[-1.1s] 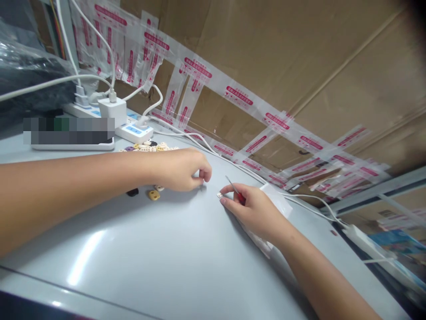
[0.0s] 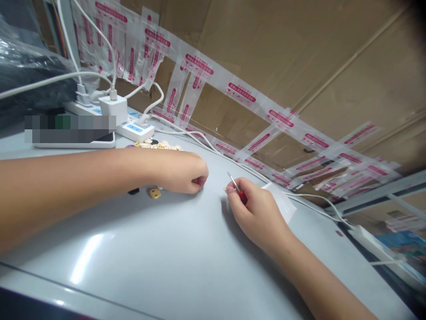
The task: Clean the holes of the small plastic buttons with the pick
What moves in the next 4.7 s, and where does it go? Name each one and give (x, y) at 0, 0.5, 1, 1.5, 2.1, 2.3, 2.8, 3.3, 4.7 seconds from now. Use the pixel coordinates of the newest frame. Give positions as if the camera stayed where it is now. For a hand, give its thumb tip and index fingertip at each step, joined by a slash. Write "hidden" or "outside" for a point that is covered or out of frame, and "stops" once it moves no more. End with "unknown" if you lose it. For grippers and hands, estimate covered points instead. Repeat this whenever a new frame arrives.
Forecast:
red-handled metal pick: (238, 190) (253, 188) (251, 188) (247, 189) (245, 191) (247, 190) (249, 190) (250, 191) (252, 187)
left hand: (196, 184)/(194, 191) (193, 189)/(189, 192) (201, 183)/(202, 183) (209, 186)/(216, 183) (218, 191)/(219, 187) (217, 191)/(218, 187) (215, 186)/(217, 183) (221, 186)/(219, 181) (212, 181)/(213, 181)
right hand: (229, 189)/(232, 199) (234, 185)/(235, 194) (228, 185)/(227, 186) (223, 184)/(226, 186) (218, 184)/(221, 186) (218, 186)/(223, 186) (222, 183)/(225, 186) (221, 185)/(225, 187) (226, 182)/(229, 182)

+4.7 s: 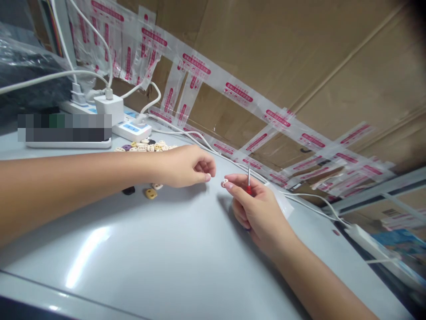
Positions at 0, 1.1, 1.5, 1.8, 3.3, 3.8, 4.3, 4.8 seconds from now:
left hand: (209, 181)/(210, 181) (225, 183)/(222, 182) (226, 184)/(223, 182) (225, 185)/(227, 182) (218, 185)/(222, 188) (218, 186)/(223, 189) (222, 187)/(220, 197) (225, 189)/(222, 193)
right hand: (223, 182)/(227, 182) (224, 177)/(230, 182) (224, 179)/(230, 184) (225, 179)/(230, 185) (224, 183)/(226, 185) (222, 184)/(225, 190) (219, 188)/(223, 194) (219, 187)/(225, 195)

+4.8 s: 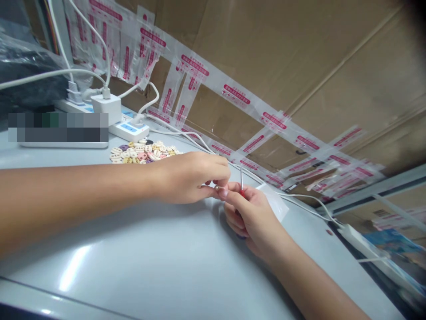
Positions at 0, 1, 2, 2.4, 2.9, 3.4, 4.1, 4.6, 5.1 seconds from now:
red-handled metal pick: (242, 188) (244, 190) (247, 190) (239, 203) (234, 202) (258, 197) (246, 197) hidden hidden
white folded tissue: (276, 204) (276, 204) (276, 204) (246, 223) (254, 197) (250, 219) (241, 212) (287, 192) (283, 187)
left hand: (222, 191)/(219, 194) (220, 191)/(222, 194) (198, 185)/(215, 186) (200, 188)/(210, 190) (201, 189)/(208, 193) (225, 237)/(241, 227) (220, 239)/(230, 229) (223, 175)/(227, 177) (201, 164)/(204, 167)
right hand: (217, 188)/(222, 196) (217, 186)/(224, 194) (236, 198)/(237, 202) (235, 209)/(236, 220) (236, 205)/(243, 220) (246, 204)/(252, 215) (256, 210)/(253, 210) (302, 184)/(308, 188) (295, 187)/(298, 188)

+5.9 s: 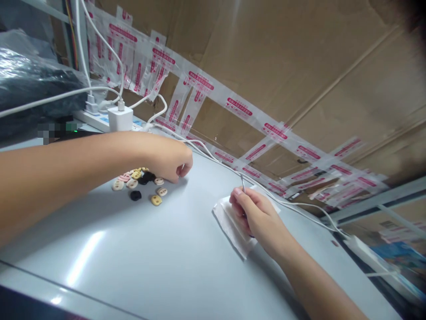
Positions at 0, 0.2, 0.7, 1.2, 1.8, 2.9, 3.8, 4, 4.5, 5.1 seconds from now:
red-handled metal pick: (243, 187) (246, 183) (240, 183) hidden hidden (231, 193) stops
left hand: (172, 175)/(178, 180) (175, 175)/(182, 179) (198, 183)/(201, 184) (204, 187)/(213, 190) (204, 190)/(208, 195) (220, 183)/(220, 181) (222, 185)/(225, 179) (224, 186)/(224, 180) (226, 184)/(227, 178) (224, 186)/(224, 185)
right hand: (232, 188)/(236, 208) (239, 185)/(239, 197) (235, 186)/(229, 189) unknown

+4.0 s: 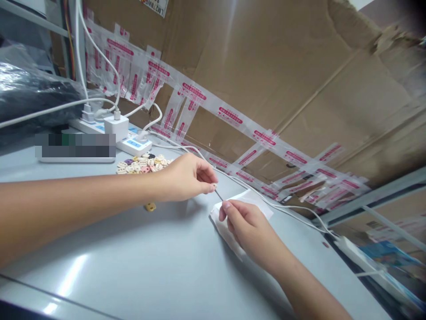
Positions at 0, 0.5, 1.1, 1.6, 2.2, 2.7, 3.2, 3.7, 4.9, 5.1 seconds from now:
red-handled metal pick: (221, 198) (224, 197) (223, 200) (224, 196) (222, 198) (224, 195) (241, 202) (239, 192) (224, 196) (224, 196)
small cream button: (214, 186) (217, 183) (216, 189) (215, 184) (215, 187) (214, 186) (220, 198) (221, 191) (222, 185) (221, 185)
left hand: (216, 192)/(216, 186) (217, 190)/(219, 184) (216, 192)/(216, 191) (216, 188)/(217, 185) (215, 191)/(215, 189) (217, 190)/(215, 188) (220, 204)/(224, 201) (224, 196)/(225, 196) (224, 190)/(223, 193) (224, 189)/(220, 192)
right hand: (222, 202)/(222, 223) (225, 200)/(225, 221) (224, 206)/(226, 230) (225, 199)/(226, 223) (223, 203)/(226, 227) (225, 202)/(230, 224) (220, 200)/(222, 210) (228, 194)/(227, 209) (224, 200)/(225, 224) (224, 200)/(226, 224)

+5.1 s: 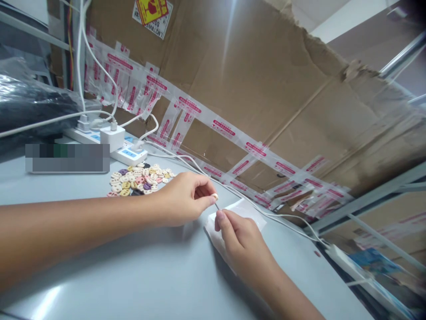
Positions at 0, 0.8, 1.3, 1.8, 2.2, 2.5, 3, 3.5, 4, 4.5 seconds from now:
red-handled metal pick: (218, 207) (219, 208) (218, 210) (226, 206) (221, 207) (220, 208) (218, 209) (231, 215) (241, 210) (235, 211)
small cream button: (215, 196) (214, 197) (214, 198) (212, 196) (208, 192) (211, 196) (210, 197) (211, 207) (214, 205) (212, 201)
left hand: (218, 201)/(214, 204) (219, 200)/(213, 203) (216, 201)/(210, 206) (214, 201)/(207, 206) (213, 196)/(206, 199) (219, 201)/(211, 202) (215, 202)/(208, 203) (210, 208)/(207, 211) (217, 211)/(210, 208) (218, 208)/(211, 204)
right hand: (218, 212)/(220, 236) (220, 214)/(221, 238) (221, 217)/(223, 239) (227, 213)/(228, 234) (222, 213)/(224, 237) (220, 213)/(221, 237) (218, 214)/(219, 239) (215, 214)/(213, 219) (220, 202)/(223, 213) (214, 209)/(222, 219)

